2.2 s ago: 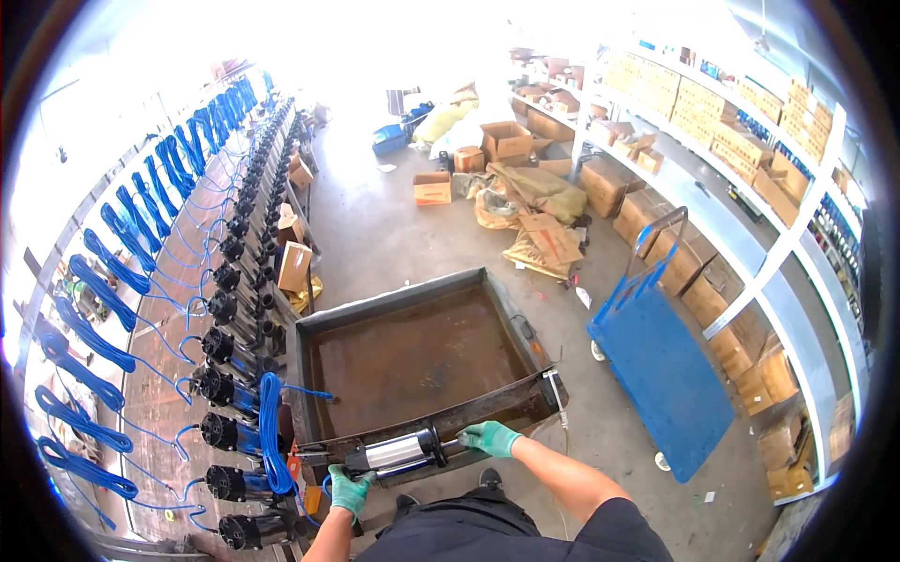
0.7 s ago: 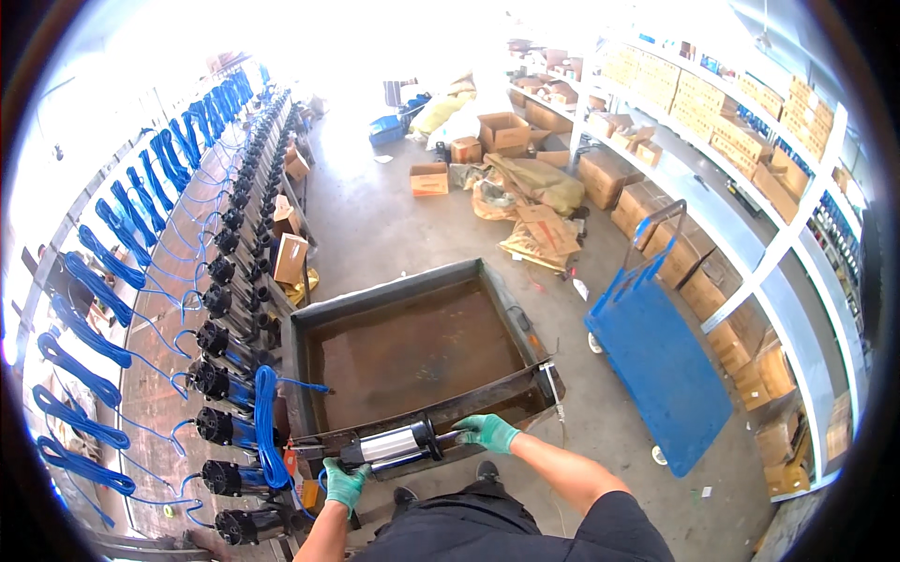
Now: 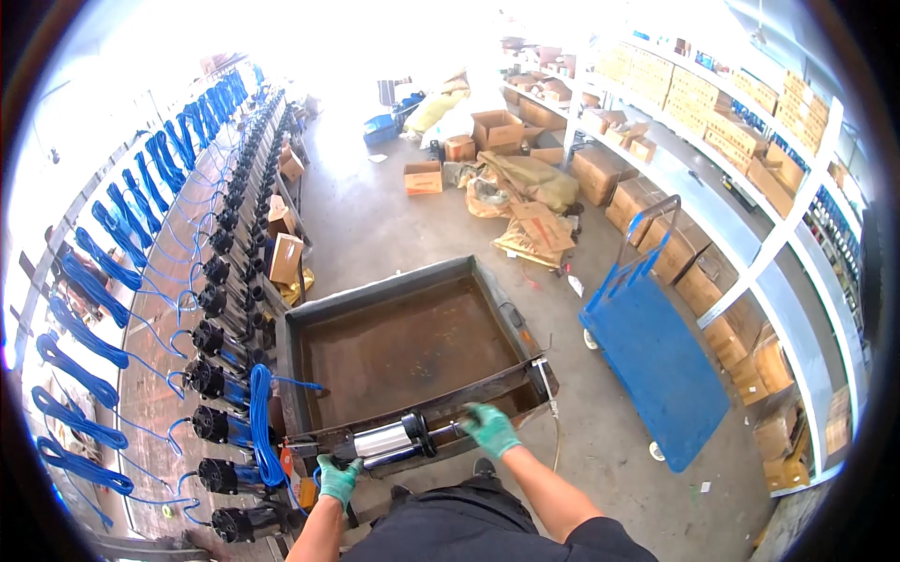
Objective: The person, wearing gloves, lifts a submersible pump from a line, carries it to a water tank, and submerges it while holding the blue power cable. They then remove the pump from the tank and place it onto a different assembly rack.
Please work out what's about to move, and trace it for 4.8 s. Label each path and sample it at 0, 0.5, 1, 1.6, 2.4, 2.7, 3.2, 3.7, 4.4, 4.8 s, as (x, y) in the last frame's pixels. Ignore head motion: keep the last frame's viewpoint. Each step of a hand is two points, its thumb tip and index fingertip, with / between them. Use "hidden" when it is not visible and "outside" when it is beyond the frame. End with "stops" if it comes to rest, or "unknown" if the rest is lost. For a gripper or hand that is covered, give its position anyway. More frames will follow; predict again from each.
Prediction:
steel and black submersible pump with blue cable: (384, 443) (390, 443) (392, 442) (390, 441) (390, 441) (406, 436) stops
metal air nozzle with hose: (544, 379) (550, 371) (505, 431) (486, 438) (557, 375) (576, 365) (531, 388) stops
metal T-handle pipe fitting: (300, 444) (300, 444) (300, 444) (300, 444) (300, 444) (300, 444) (300, 444) (307, 445) (314, 453) (322, 457)
left hand: (361, 460)/(338, 450) (369, 456)/(340, 447) (371, 457)/(342, 450) (367, 458)/(338, 451) (370, 460)/(339, 455) (385, 450)/(356, 448) (309, 460)/(305, 448) (310, 436)/(296, 428) (313, 447)/(315, 448) (323, 450)/(332, 455)
right hand: (462, 421)/(468, 406) (541, 361)/(562, 357) (497, 409)/(493, 414) (478, 411)/(472, 416) (544, 367)/(548, 362) (562, 353)/(567, 353) (468, 388)/(470, 374) (415, 410)/(417, 406) stops

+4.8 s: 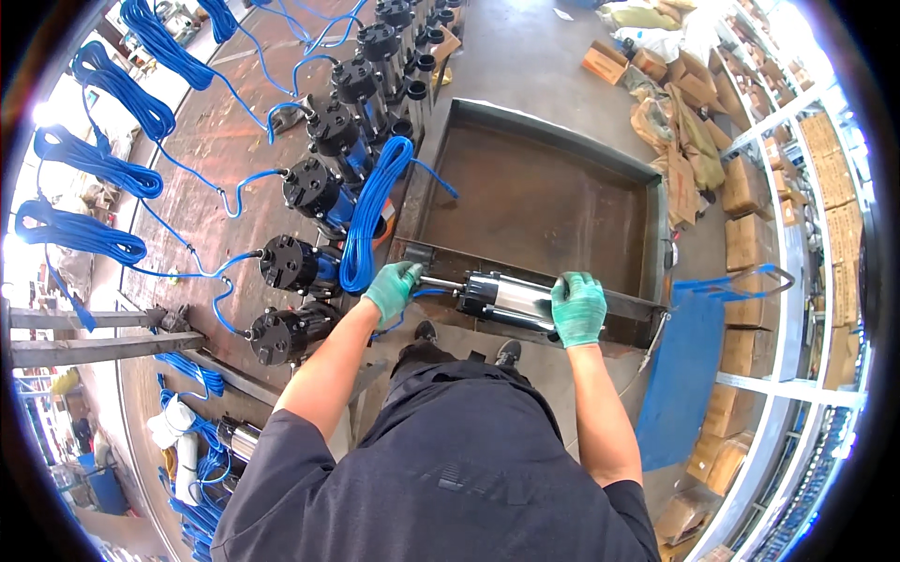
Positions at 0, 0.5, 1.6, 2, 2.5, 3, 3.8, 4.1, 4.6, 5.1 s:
left hand: (423, 267)/(425, 276) (429, 282)/(432, 267) (424, 298)/(419, 279) (426, 297)/(424, 273) (431, 302)/(438, 283) (425, 297)/(429, 273) (425, 299)/(419, 296) (422, 297)/(410, 284) (421, 292)/(423, 287) (425, 292)/(421, 287)
right hand: (562, 280)/(566, 278) (572, 289)/(565, 285) (573, 299)/(569, 296) (573, 299)/(570, 296) (574, 299)/(571, 296) (569, 296)/(566, 294) (561, 294)/(558, 294) stops

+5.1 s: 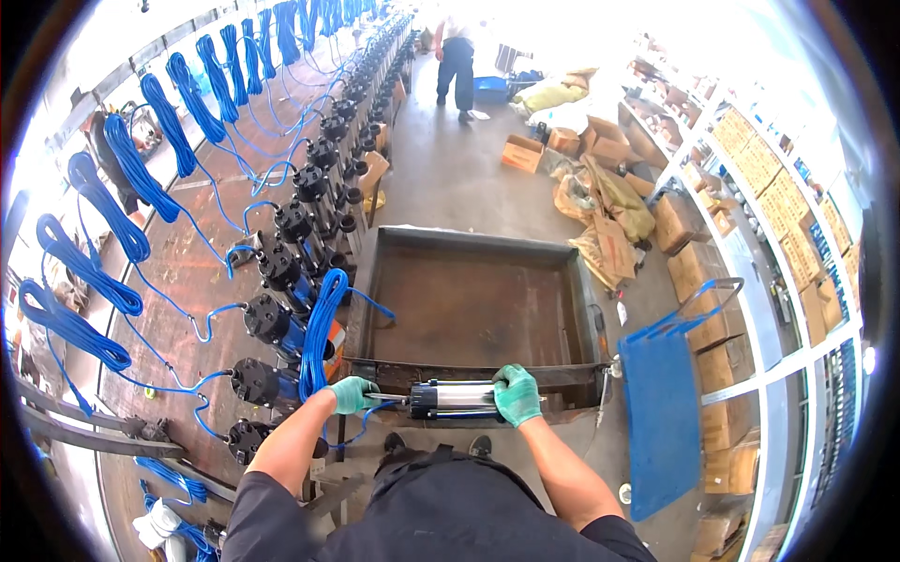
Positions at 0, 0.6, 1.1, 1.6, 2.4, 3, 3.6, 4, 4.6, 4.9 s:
metal air nozzle with hose: (605, 388) (605, 388) (605, 388) (605, 388) (600, 391) (443, 409) (348, 418) (346, 415) (347, 416) (356, 404)
left hand: (380, 402)/(376, 398) (378, 389)/(377, 391) (379, 408)/(373, 401) (375, 410)/(370, 400) (340, 394)/(330, 377) (429, 380)/(433, 376) (350, 380)/(354, 391) (355, 381)/(359, 392) (356, 383)/(360, 391) (342, 359)/(347, 363)
right hand: (501, 381)/(498, 380) (502, 380)/(498, 379) (509, 381)/(506, 379) (506, 382)/(504, 379) (591, 398)/(585, 405) (434, 437)/(431, 422) (496, 376)/(498, 377) (500, 373)/(503, 375) (500, 371)/(505, 376) (481, 391)/(485, 384)

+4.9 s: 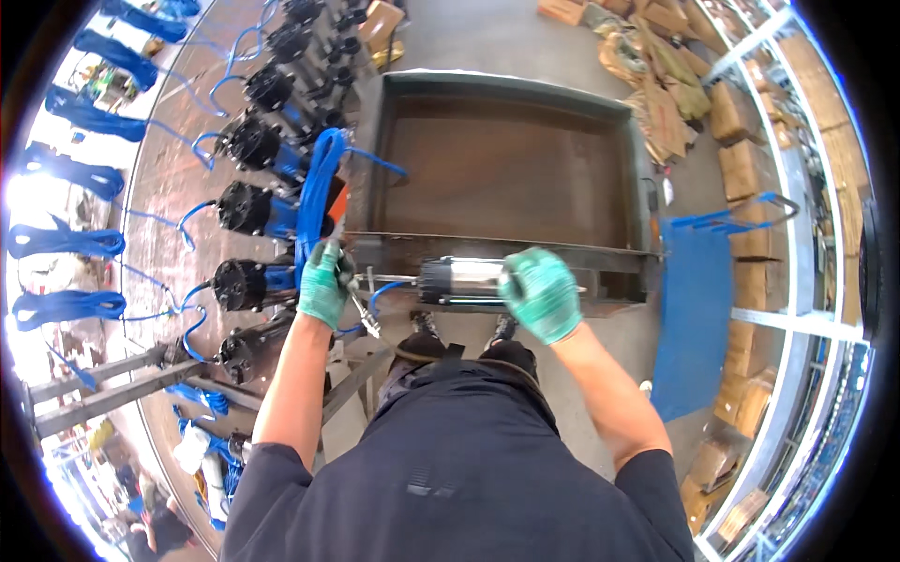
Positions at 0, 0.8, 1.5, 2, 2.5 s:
steel and black submersible pump with blue cable: (475, 281) (475, 281) (484, 286) (558, 194) (517, 194)
metal air nozzle with hose: (353, 295) (646, 280) (652, 280) (652, 280) hidden
metal T-handle pipe fitting: (390, 277) (390, 277) (390, 280) (461, 175) (450, 187)
left hand: (338, 238)/(345, 241) (379, 330)/(378, 323) (370, 319)/(370, 326) (382, 244)/(373, 239) (422, 205)/(411, 220)
right hand: (505, 276)/(511, 267) (639, 303)/(646, 302) (532, 285)/(529, 275) (617, 192)/(617, 190) (551, 189)/(552, 175)

